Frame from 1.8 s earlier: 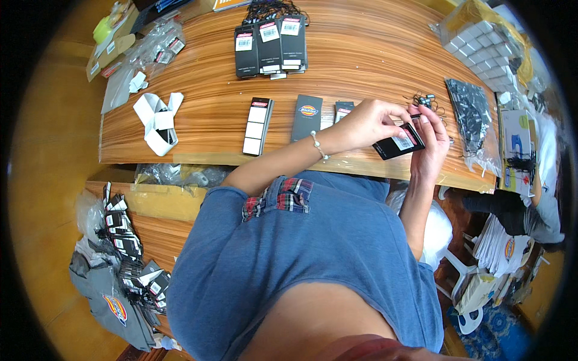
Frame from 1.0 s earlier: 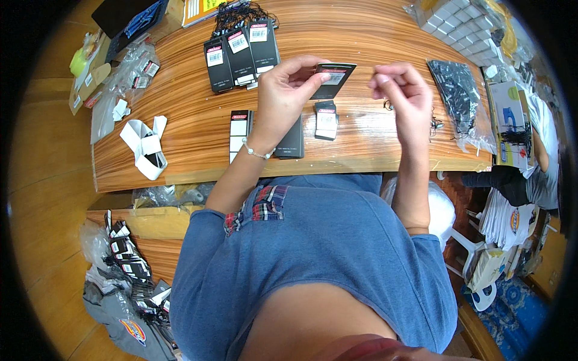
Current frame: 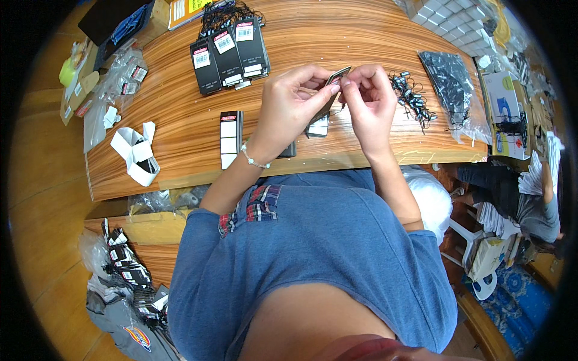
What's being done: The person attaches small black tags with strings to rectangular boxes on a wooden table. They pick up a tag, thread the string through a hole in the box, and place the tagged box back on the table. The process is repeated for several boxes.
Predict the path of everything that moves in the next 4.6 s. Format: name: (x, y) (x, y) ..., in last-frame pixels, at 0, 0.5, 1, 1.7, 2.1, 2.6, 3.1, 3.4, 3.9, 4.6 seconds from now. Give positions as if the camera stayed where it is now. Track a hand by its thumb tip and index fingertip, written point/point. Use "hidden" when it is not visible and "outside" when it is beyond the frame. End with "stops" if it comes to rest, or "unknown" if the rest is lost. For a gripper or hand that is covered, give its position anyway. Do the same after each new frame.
black hang tag card: (327, 95) (323, 74) (320, 66) (355, 112) (390, 109) (379, 108) (363, 111) (362, 110) (363, 114) (362, 116)
narrow white-paneled tag: (230, 138) (230, 138) (230, 138) (230, 138) (227, 143) (250, 119) (350, 98) (349, 98) (348, 104) (332, 56)
black string with seal: (341, 104) (340, 107) (346, 102) (386, 97) (394, 86) (369, 93) hidden hidden hidden hidden
left hand: (335, 88)/(332, 79) (330, 92)/(336, 83) (334, 94)/(349, 88) (349, 116)/(358, 102) (230, 127)/(225, 102) (247, 103)/(250, 85) (355, 90)/(357, 75) (354, 91)/(358, 78) (356, 91)/(359, 79) (363, 99)/(371, 96)
right hand: (345, 80)/(348, 79) (346, 84)/(345, 70) (361, 88)/(355, 75) (448, 73)/(440, 67) (410, 83)/(409, 70) (387, 85)/(384, 75) (369, 85)/(374, 82) (371, 86)/(375, 83) (372, 84)/(378, 80) (392, 74)/(388, 72)

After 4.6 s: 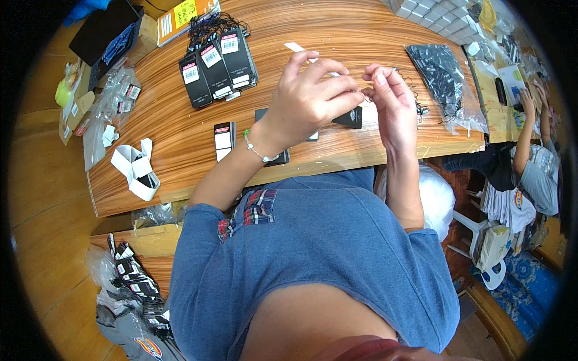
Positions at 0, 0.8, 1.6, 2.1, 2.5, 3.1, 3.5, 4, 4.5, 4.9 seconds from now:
black hang tag card: (350, 117) (348, 113) (365, 93) (361, 103) (342, 89) (340, 98) (339, 100) (336, 106) (350, 99) (302, 69)
narrow white-paneled tag: (312, 61) (316, 60) (370, 92) (367, 100) hidden hidden hidden hidden hidden (299, 95)
black string with seal: hidden (386, 85) (381, 84) (357, 85) (346, 72) (347, 78) (344, 81) (343, 87) (373, 44) (335, 24)
left hand: (348, 101)/(356, 97) (344, 96)/(353, 94) (355, 105)/(351, 93) (349, 91)/(347, 80) (338, 71)/(339, 57) (340, 73)/(342, 61) (336, 74)/(340, 64) (336, 78)/(340, 70) (349, 91)/(345, 59) (301, 55)/(302, 37)
right hand: (376, 73)/(372, 70) (412, 69)/(405, 69) (421, 64)/(418, 63) (416, 68)/(410, 60) (363, 84)/(369, 72) (358, 87)/(366, 75) (353, 86)/(361, 77) (348, 88)/(354, 73) (376, 51)/(361, 53) outside

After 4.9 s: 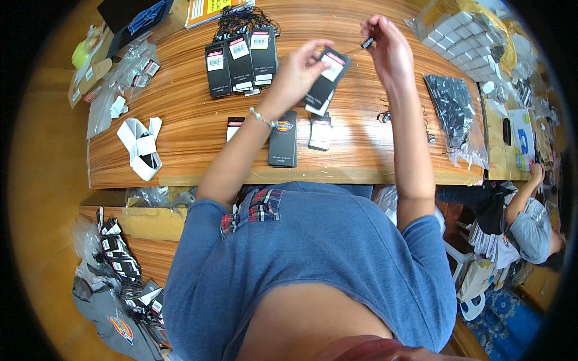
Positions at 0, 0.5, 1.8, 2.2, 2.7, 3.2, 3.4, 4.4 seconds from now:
black hang tag card: (326, 79) (314, 76) (301, 62) stops
black hang tag card: hidden hidden (283, 139) (279, 132) (282, 131) (311, 134) (305, 132) (346, 149)
narrow white-paneled tag: (319, 104) hidden (305, 83) stops
small barcode tag: hidden hidden (322, 135) (326, 124) (331, 123) (313, 127) (305, 123) (351, 144)
black string with seal: (368, 42) (313, 38) (297, 27) stops
black string with seal: hidden hidden hidden hidden hidden hidden (410, 129) (426, 110)
left hand: (329, 66)/(333, 48) (320, 87)/(319, 72) (284, 138)/(280, 107) (278, 135)/(271, 108) (278, 121)/(276, 101) (306, 124)/(304, 104) (298, 121)/(297, 102) (346, 138)/(350, 130)
right hand: (383, 18)/(370, 18) (307, 9)/(303, 17) (325, 119)/(326, 105) (328, 129)/(328, 112) (331, 125)/(332, 111) (351, 122)/(357, 104) (400, 124)/(404, 124) (432, 115)/(429, 97)

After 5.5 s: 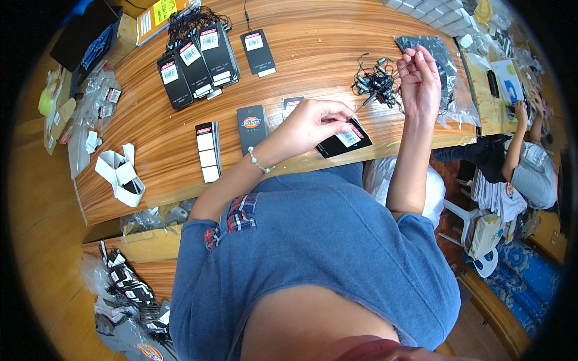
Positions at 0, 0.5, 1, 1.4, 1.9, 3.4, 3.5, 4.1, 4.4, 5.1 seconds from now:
black hang tag card: (343, 138) (322, 88) (322, 87) (322, 87) (319, 88) (361, 89) (362, 87) (323, 116) (334, 119) (335, 114)
narrow white-paneled tag: (208, 152) (208, 152) (208, 152) (208, 152) (208, 152) (207, 155) (207, 155) (314, 95) (316, 100) (309, 67)
small barcode tag: (349, 134) (325, 81) (325, 80) hidden hidden hidden hidden hidden hidden hidden
black string with seal: (411, 59) (344, 97) (320, 118) (324, 112) (326, 108) (396, 80) (392, 81) hidden hidden (343, 86)
left hand: (348, 129)/(353, 120) (320, 80)/(319, 67) (320, 79)/(317, 66) (322, 82)/(323, 71) (327, 87)/(331, 76) (211, 152)/(201, 123) (206, 146)/(196, 121) (317, 81)/(315, 69) (327, 89)/(327, 77) (328, 87)/(332, 79)
right hand: (420, 55)/(419, 48) (353, 77)/(350, 68) (338, 81)/(340, 78) (338, 79)/(340, 78) (340, 77)/(343, 71) (424, 68)/(423, 55) (421, 69)/(421, 54) (340, 82)/(344, 83) (339, 84)/(345, 84) (351, 71)/(351, 56)

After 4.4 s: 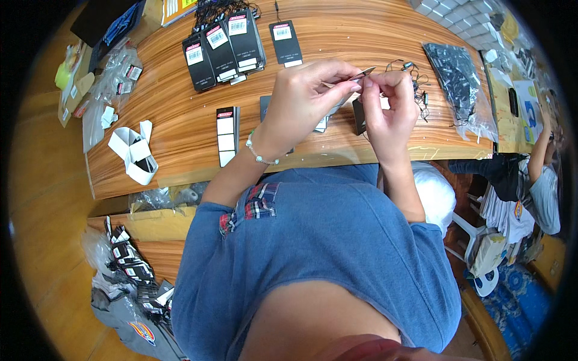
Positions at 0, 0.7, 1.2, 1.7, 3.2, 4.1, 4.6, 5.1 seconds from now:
black hang tag card: (359, 116) (361, 111) (365, 117) hidden (394, 137) (384, 120) (379, 114) (357, 91)
narrow white-paneled tag: (345, 93) (341, 59) (355, 48) (391, 67) hidden hidden hidden (383, 108)
black string with seal: hidden (371, 83) hidden hidden hidden (420, 94) (400, 103) (401, 78)
left hand: (355, 85)/(356, 73) (357, 83)/(362, 75) (352, 90)/(368, 85) (354, 85)/(372, 85) (382, 117)/(382, 82) (392, 107)/(386, 86) (384, 97)/(390, 85) (377, 86)/(390, 61)
right hand: (367, 81)/(373, 82) (381, 70)/(381, 55) (368, 76)/(361, 71) (372, 72)/(366, 74) (440, 79)/(435, 68) (465, 82)/(466, 70) (467, 77)/(468, 62) (466, 74)/(468, 60)

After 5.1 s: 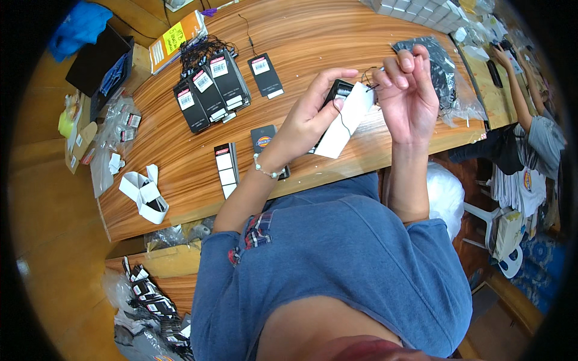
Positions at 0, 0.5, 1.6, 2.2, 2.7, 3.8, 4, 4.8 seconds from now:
black hang tag card: (331, 110) (314, 107) (323, 88) (334, 106) (330, 113) (325, 111) (296, 92) (299, 67)
narrow white-paneled tag: (345, 121) (340, 94) hidden hidden hidden (326, 145) (301, 123) (306, 89)
small barcode tag: hidden (319, 104) hidden hidden hidden (323, 93) (292, 75) (297, 57)
black string with seal: (366, 88) (325, 83) (313, 57) (336, 73) (341, 74) (331, 50) (316, 34) (296, 30)
left hand: (347, 100)/(354, 74) (326, 94)/(324, 85) (314, 63)/(312, 45) (336, 75)/(339, 67) (347, 74)/(353, 66) (347, 108)/(330, 74) (318, 83)/(299, 60) (273, 67)/(272, 56)
right hand: (425, 64)/(422, 50) (389, 64)/(384, 53) (357, 71)/(355, 61) (357, 80)/(355, 68) (357, 81)/(352, 64) (339, 35)/(341, 29) outside outside

